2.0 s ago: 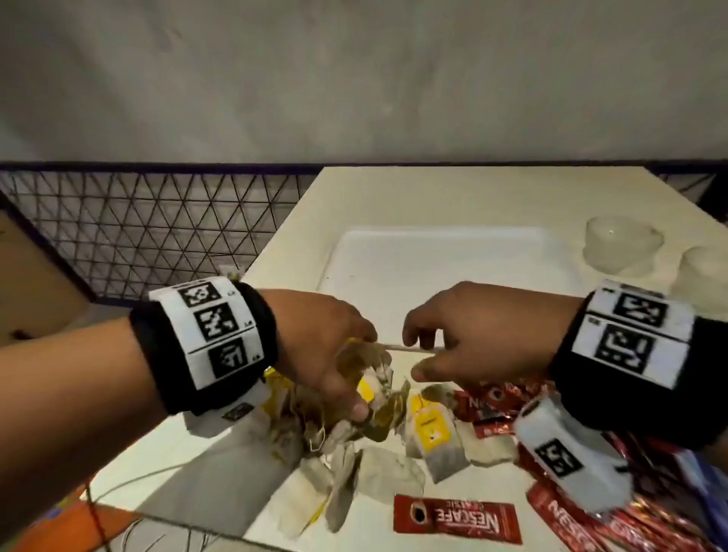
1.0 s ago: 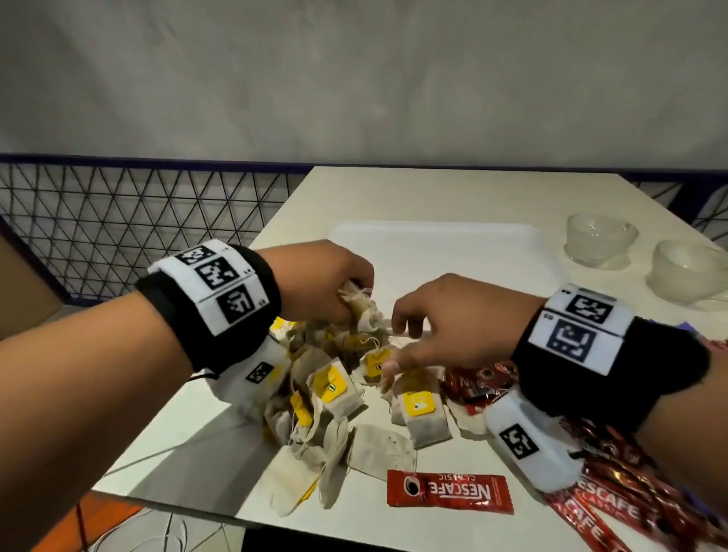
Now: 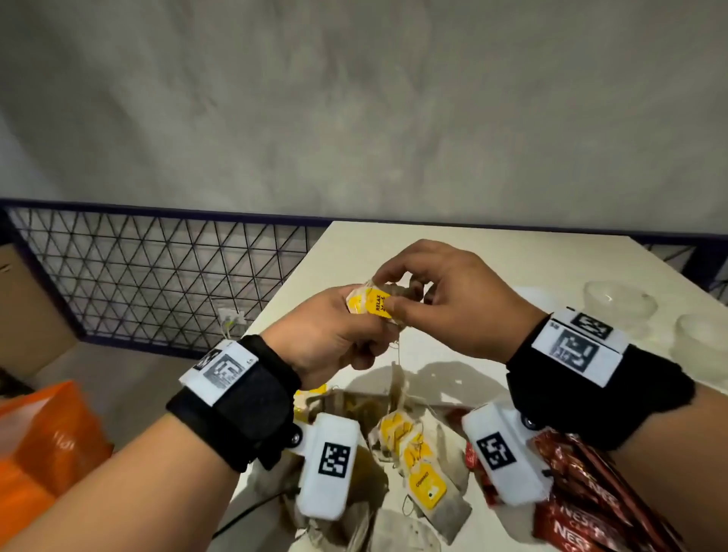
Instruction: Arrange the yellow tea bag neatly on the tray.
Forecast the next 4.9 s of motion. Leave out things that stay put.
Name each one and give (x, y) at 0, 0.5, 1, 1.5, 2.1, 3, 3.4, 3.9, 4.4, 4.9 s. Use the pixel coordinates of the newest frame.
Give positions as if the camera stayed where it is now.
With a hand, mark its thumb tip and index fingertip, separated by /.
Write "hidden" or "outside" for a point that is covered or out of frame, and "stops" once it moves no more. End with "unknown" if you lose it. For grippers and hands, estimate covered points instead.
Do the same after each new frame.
bunch of tea bags: (366, 310) (389, 324) (369, 325) (348, 286) (281, 295) (291, 297) (296, 247) (324, 211) (310, 316) (313, 327)
tea bag with yellow tag: (373, 300) (413, 303) (444, 267) (384, 256) (360, 265) (355, 279) stops
tea bag without tag: hidden hidden hidden hidden hidden hidden hidden (330, 303) (378, 309) (394, 299)
left hand: (394, 340)/(404, 313) (409, 272)/(412, 303) (375, 288)/(379, 296) (375, 263)/(367, 269) (321, 275)/(314, 282) (318, 279)/(322, 287) (328, 225)/(326, 233) (341, 176)/(345, 183) (327, 248)/(327, 267) (360, 354)/(355, 325)
right hand: (385, 297)/(372, 282) (403, 300)/(403, 289) (439, 258)/(458, 248) (380, 253)/(383, 250) (365, 266)/(365, 268) (360, 283)/(363, 277) (353, 265)/(339, 260) (324, 309)/(323, 310) (374, 301)/(358, 308) (389, 275)/(375, 281)

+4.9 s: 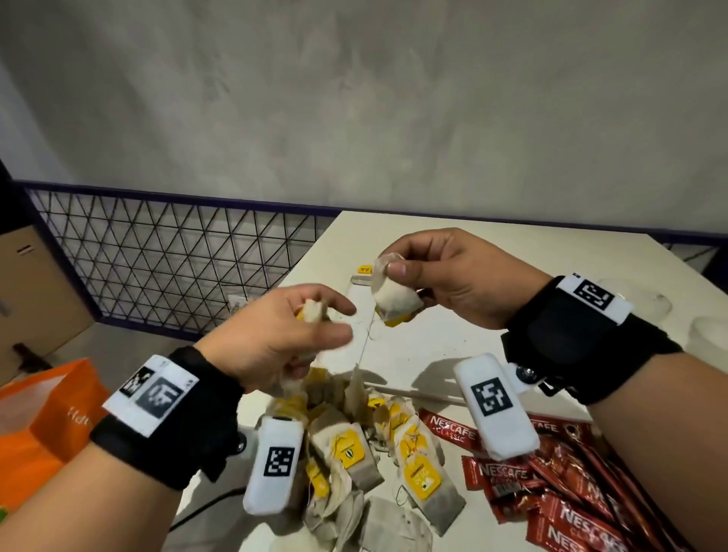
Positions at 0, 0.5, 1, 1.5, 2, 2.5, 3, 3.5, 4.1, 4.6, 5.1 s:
bunch of tea bags: (311, 315) (344, 311) (311, 312) (324, 300) (335, 289) (324, 272) (265, 267) (269, 264) (279, 267) (275, 268) (274, 264)
tea bag without tag: (394, 290) (408, 245) (440, 225) (433, 187) (418, 256) (386, 265) (391, 264) (380, 274) stops
tea bag with yellow tag: hidden hidden hidden hidden (374, 319) (367, 288) (312, 277) (313, 276) (323, 278) (319, 279) (319, 273)
left hand: (355, 344)/(354, 315) (382, 310)/(377, 325) (344, 287)/(335, 302) (402, 359)/(365, 349) (374, 301)/(365, 312) (359, 272)/(353, 286) (311, 275)/(310, 279) (311, 274)/(311, 271) (320, 279)/(322, 274) (317, 280)/(320, 282) (315, 273)/(313, 279)
right hand: (389, 266)/(375, 272) (397, 221)/(387, 235) (430, 195)/(419, 211) (424, 154)/(408, 170) (414, 235)/(405, 244) (385, 258)/(386, 262) (398, 256)/(396, 261) (383, 266)/(386, 267) (386, 277)/(386, 272) (374, 280)/(367, 280) (373, 269)/(366, 266)

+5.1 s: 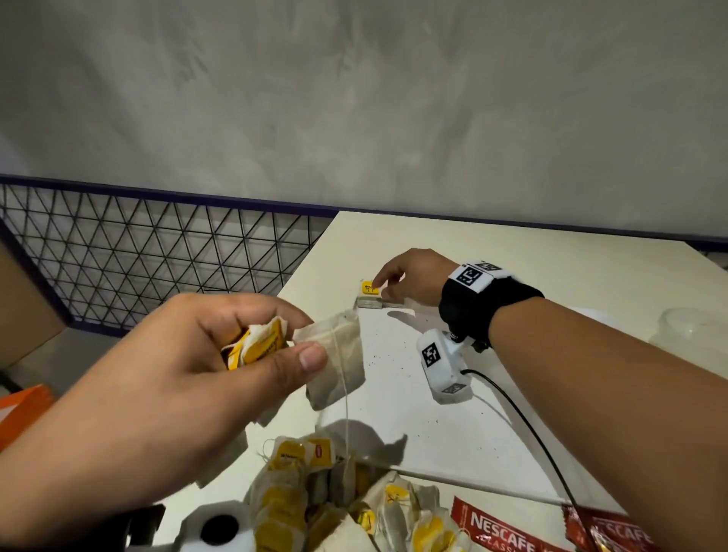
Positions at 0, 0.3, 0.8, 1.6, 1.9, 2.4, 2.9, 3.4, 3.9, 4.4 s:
bunch of tea bags: (256, 347) (260, 325) (242, 327) (263, 332) (278, 305) (330, 216) (322, 236) (326, 284) (350, 287) hidden
tea bag with yellow tag: (332, 360) (332, 337) (304, 336) (330, 346) (341, 322) (375, 234) (364, 258) (371, 316) (391, 318) (433, 270)
left hand: (327, 372)/(320, 360) (332, 345)/(318, 346) (306, 343)/(302, 342) (324, 357)/(324, 348) (349, 320)/(335, 321) (369, 221)/(365, 239) (360, 246)/(356, 264) (362, 300)/(355, 319) (390, 298)/(376, 315) (345, 324)/(329, 339)
right hand: (384, 292)/(376, 287) (384, 279)/(379, 284) (369, 284)/(382, 297) (404, 296)/(391, 294) (373, 260)/(375, 272) (391, 341)/(371, 337) (370, 356)/(360, 305) (391, 306)/(389, 307) (397, 305)/(401, 286) (443, 271)/(449, 270)

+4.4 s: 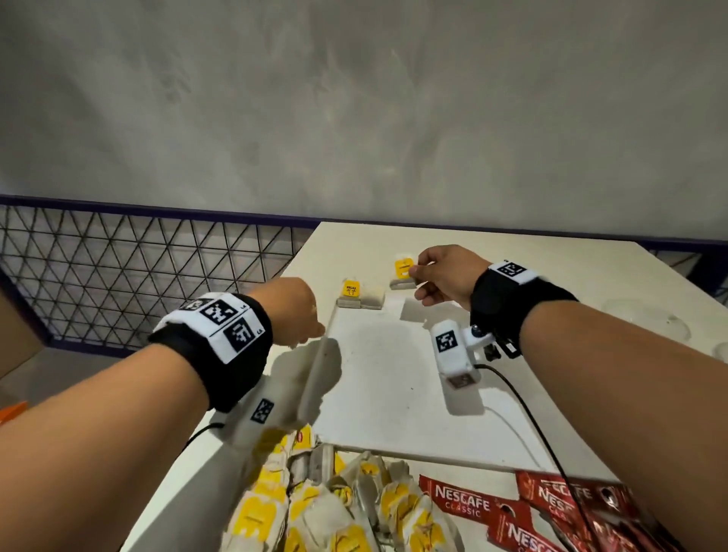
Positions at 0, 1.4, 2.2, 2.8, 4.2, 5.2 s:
bunch of tea bags: hidden (295, 281) (277, 262) (317, 268) (305, 254) (305, 255)
tea bag with yellow tag: (403, 272) (387, 299) (387, 299) (387, 299) (387, 299) hidden
tea bag with yellow tag: hidden hidden (343, 301) (355, 279) (401, 290) (391, 299)
left hand: (322, 323)/(308, 338) (316, 233)/(322, 261) (297, 229)/(301, 247) (358, 271)/(342, 281) (345, 255)/(342, 263) (340, 256)/(339, 265)
right hand: (412, 273)/(417, 272) (360, 267)/(365, 276) (339, 299)/(338, 292) (358, 275)/(360, 281) (410, 293)/(415, 294) (397, 298)/(401, 297)

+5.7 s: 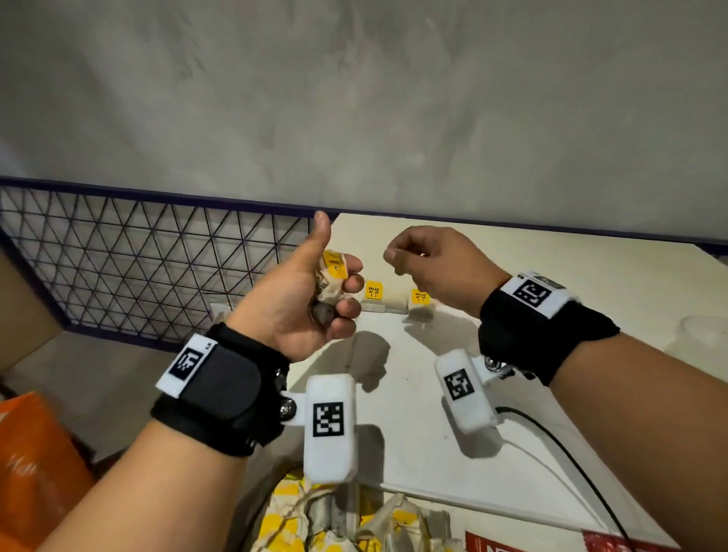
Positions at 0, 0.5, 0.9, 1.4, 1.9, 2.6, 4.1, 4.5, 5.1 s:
bunch of tea bags: (330, 282) (333, 292) (326, 283) (317, 273) (309, 262) (315, 264) (326, 300) (319, 291) hidden
tea bag with yellow tag: hidden (342, 275) (364, 265) (382, 275) (395, 309) (397, 303) (392, 307) stops
tea bag with yellow tag: hidden hidden hidden hidden hidden hidden (337, 287) (351, 269) (366, 264)
left hand: (324, 209)/(356, 268) (325, 214)/(368, 268) (345, 224)/(351, 260) (362, 274)/(348, 283) (353, 259)/(342, 271) (364, 264)/(342, 276) (291, 201)/(363, 269) (312, 200)/(358, 261) (357, 272)/(353, 279)
right hand: (385, 251)/(390, 263) (339, 277)/(338, 254) (362, 251)/(366, 247) (377, 257)/(383, 255) (393, 299)/(395, 296) (399, 292)/(401, 291) (344, 276)/(343, 273) (356, 267)/(362, 263) (372, 257)/(374, 255)

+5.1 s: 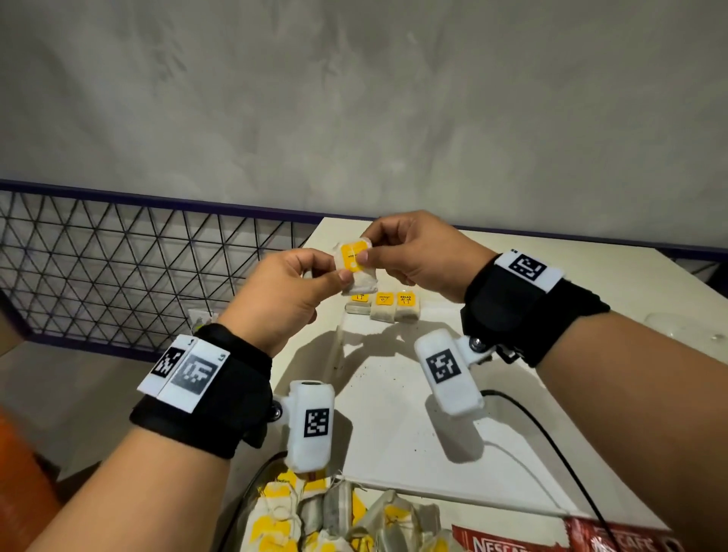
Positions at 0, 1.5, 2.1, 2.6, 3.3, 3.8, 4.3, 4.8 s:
tea bag with yellow tag: (356, 266) (355, 301) (353, 300) (356, 307) stops
tea bag without tag: hidden hidden hidden (311, 298) (341, 248) (358, 267) (395, 292) (411, 311)
left hand: (346, 274)/(342, 281) (332, 257)/(325, 265) (329, 245)/(325, 263) (271, 213)/(331, 269) (332, 260)/(334, 256) (352, 277)/(340, 282) stops
right hand: (361, 259)/(364, 257) (358, 320)/(359, 302) (348, 311)/(361, 298) (323, 303)/(313, 283) (359, 243)/(363, 245) (358, 262)/(360, 258) (392, 285)/(392, 286) (409, 299)/(412, 298)

